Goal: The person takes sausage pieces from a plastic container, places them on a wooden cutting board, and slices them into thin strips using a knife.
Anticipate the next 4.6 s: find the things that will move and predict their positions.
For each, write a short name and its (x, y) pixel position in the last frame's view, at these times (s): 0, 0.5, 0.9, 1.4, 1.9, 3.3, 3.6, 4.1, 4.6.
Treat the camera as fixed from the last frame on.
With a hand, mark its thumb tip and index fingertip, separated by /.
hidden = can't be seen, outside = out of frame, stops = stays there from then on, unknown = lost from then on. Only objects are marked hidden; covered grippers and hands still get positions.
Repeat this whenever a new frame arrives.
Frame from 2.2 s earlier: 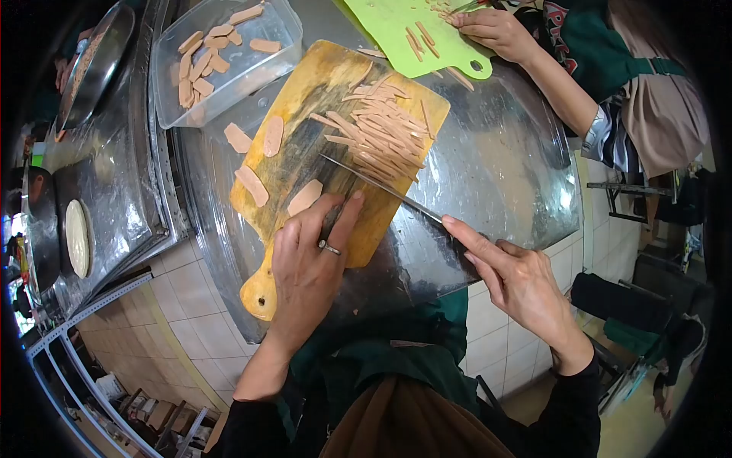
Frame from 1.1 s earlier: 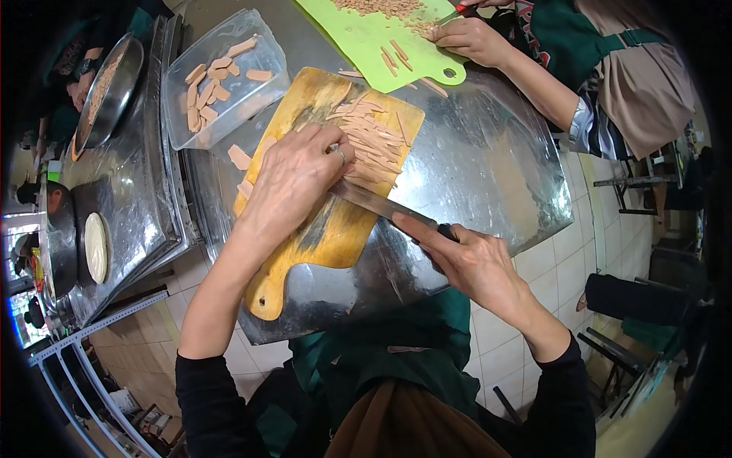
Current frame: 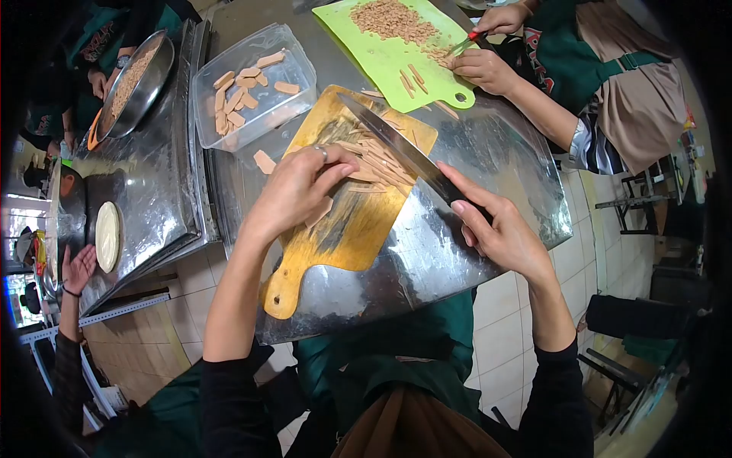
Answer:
kitchen knife: (416, 160) (422, 207) (424, 208) (417, 197) (413, 200) (389, 229) (394, 242) (399, 250) (403, 264)
flat sausage slice: (321, 211) hidden hidden hidden (322, 208) (366, 233) (362, 235) (366, 243) (372, 252)
left hand: (347, 166)/(346, 166) (359, 198)/(357, 185) (356, 195)/(355, 183) (357, 194)/(355, 183) (320, 189)/(319, 179) (353, 248)/(350, 231) (357, 250)/(358, 231) (354, 252)/(356, 238) (354, 259)/(358, 241)
right hand: (454, 207)/(438, 166) (476, 251)/(457, 215) (482, 250)/(462, 217) (460, 232)/(439, 197) (459, 243)/(441, 207) (443, 271)/(420, 231) (452, 286)/(428, 251) (464, 292)/(425, 250) (476, 305)/(427, 258)

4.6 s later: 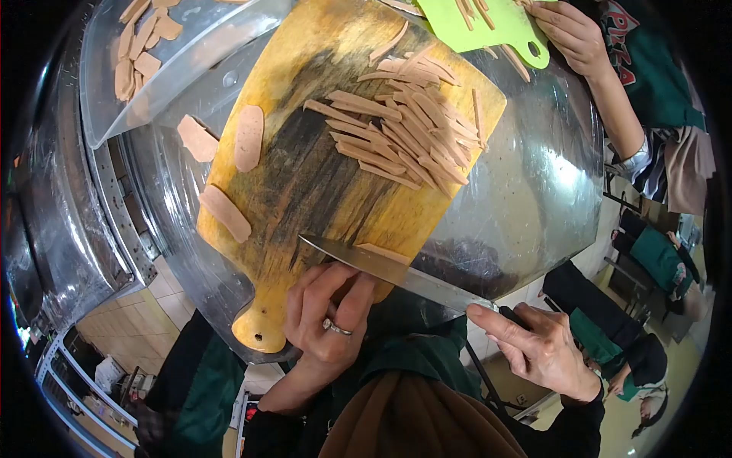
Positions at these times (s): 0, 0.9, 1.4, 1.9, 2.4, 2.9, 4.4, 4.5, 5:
kitchen knife: (426, 285) (414, 272) (417, 275) (409, 269) (394, 201) (411, 266) (396, 277) (394, 289) (435, 214)
flat sausage slice: (377, 255) (371, 254) (367, 250) (365, 251) (371, 263) (373, 265) (359, 269) (359, 269) hidden
flat sausage slice: (248, 137) (248, 137) (248, 137) (248, 137) (248, 137) (248, 137) (248, 137) (248, 137) (296, 202)
left hand: (359, 281)/(369, 269) (360, 275)/(365, 265) (351, 278)/(361, 267) (354, 279)/(363, 268) (351, 273)/(351, 268) (351, 282)/(360, 271) (337, 292)/(327, 283) (305, 297)/(289, 289) (254, 123)/(245, 93)
right hand: (503, 341)/(469, 307) (489, 319)/(466, 291) (499, 306)/(464, 289) (495, 300)/(458, 274) (479, 256)/(450, 213) (479, 315)/(460, 284) (472, 323)/(449, 301) (470, 328)/(446, 305) (490, 272)/(482, 234)

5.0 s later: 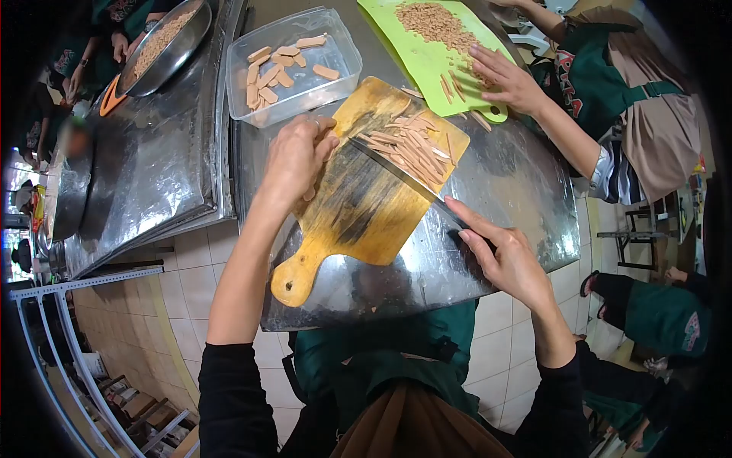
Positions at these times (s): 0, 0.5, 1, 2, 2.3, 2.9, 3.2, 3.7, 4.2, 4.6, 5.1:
kitchen knife: (421, 189) (421, 209) (411, 234) (405, 265) (385, 244) (390, 240) (388, 243) (387, 212) (393, 239) (376, 227) (388, 235)
flat sausage slice: (346, 177) (370, 216) (370, 217) (371, 227) (372, 224) (371, 222) (370, 222) (370, 222) (365, 219) (363, 215) hidden
left hand: (332, 138)/(329, 124) (378, 244)/(378, 235) (361, 248)/(371, 221) (354, 255)/(364, 231) (357, 252)/(370, 224) (357, 251)/(369, 221) (358, 249)/(367, 224) (355, 250)/(366, 221) (355, 250)/(365, 222) (357, 252)/(365, 223) (351, 243)/(350, 230)
right hand: (464, 236)/(449, 199) (464, 258)/(451, 225) (456, 284)/(440, 248) (459, 317)/(433, 272) (443, 297)/(414, 240) (441, 293)/(425, 244) (441, 292)/(420, 246) (430, 265)/(413, 219) (439, 289)/(422, 244) (427, 274)/(405, 232) (434, 285)/(419, 243)

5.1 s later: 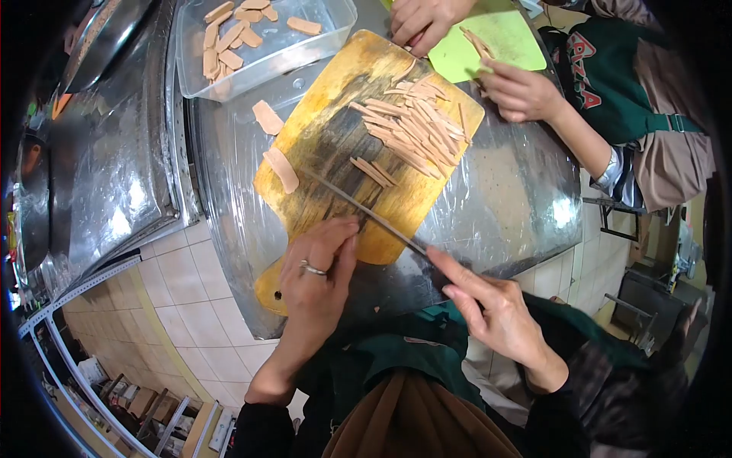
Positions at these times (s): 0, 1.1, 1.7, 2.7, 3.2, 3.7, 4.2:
kitchen knife: (395, 232) (423, 207) (402, 228) (389, 254) (364, 206) (377, 232) (357, 210)
flat sausage slice: (280, 169) (328, 206) (349, 211) (347, 215) stops
left hand: (349, 242)/(349, 230) (342, 234)/(327, 213) (340, 238)/(338, 211) (332, 246)/(340, 218) stops
right hand: (449, 288)/(433, 245) (466, 267)/(459, 224) (457, 288)/(437, 249) (456, 308)/(426, 267) (426, 263)/(401, 208) (441, 291)/(420, 242) (416, 259)/(392, 208)

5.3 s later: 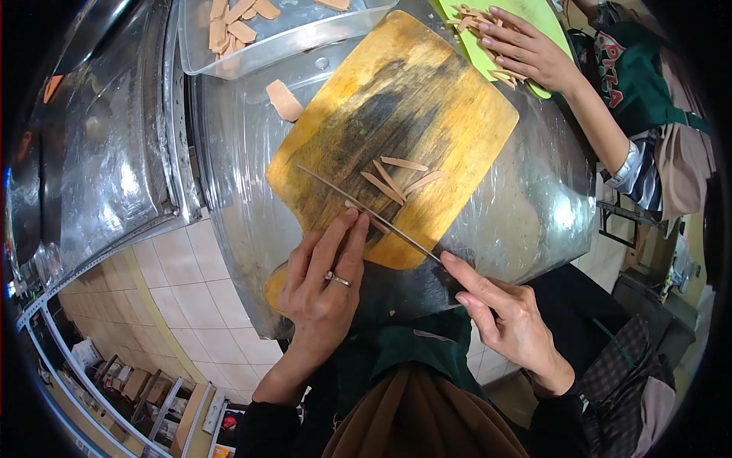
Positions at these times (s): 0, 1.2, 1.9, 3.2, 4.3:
kitchen knife: (400, 235) (378, 213) (438, 219) (469, 190) (461, 206)
flat sausage slice: (284, 101) (284, 101) (284, 101) (359, 182) (402, 207)
left hand: (346, 248)/(361, 217) (347, 243)/(361, 211) (355, 233)/(358, 208) (355, 191)/(342, 179) (389, 209)/(400, 181)
right hand: (458, 296)/(445, 250) (434, 274)/(417, 226) (467, 279)/(466, 236) (495, 243)/(493, 199) (490, 267)/(489, 223)

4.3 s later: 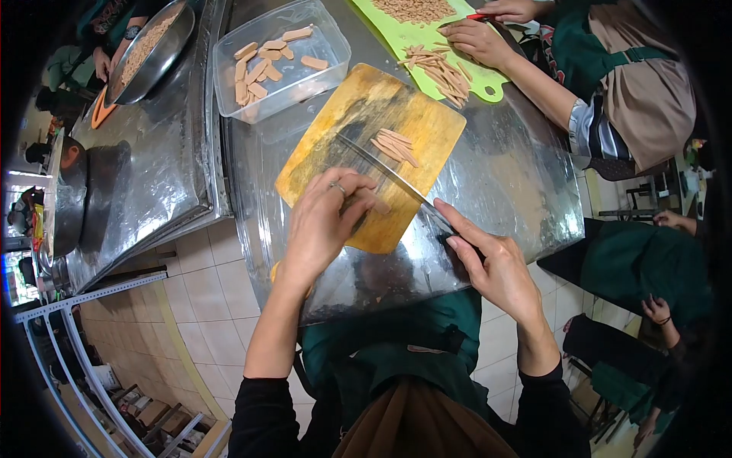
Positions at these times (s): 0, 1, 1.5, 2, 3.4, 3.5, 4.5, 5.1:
kitchen knife: (414, 192) (396, 233) (399, 247) (377, 213) (380, 227) (384, 229) (378, 223) (378, 230)
flat sausage slice: (373, 203) (362, 217) (366, 227) (367, 229) (364, 223) stops
left hand: (362, 204)/(366, 181) (358, 247)/(357, 220) (359, 252)/(361, 228) (357, 248)/(362, 222) (355, 247)/(358, 220) (356, 246)/(358, 220) (353, 248)/(355, 220) (352, 247)/(357, 226)
right hand: (453, 243)/(439, 202) (454, 282)/(430, 242) (466, 292)/(430, 249) (447, 256)/(409, 210) (443, 269)/(413, 225) (444, 273)/(415, 230) (437, 266)/(410, 228) (436, 275)/(406, 232)

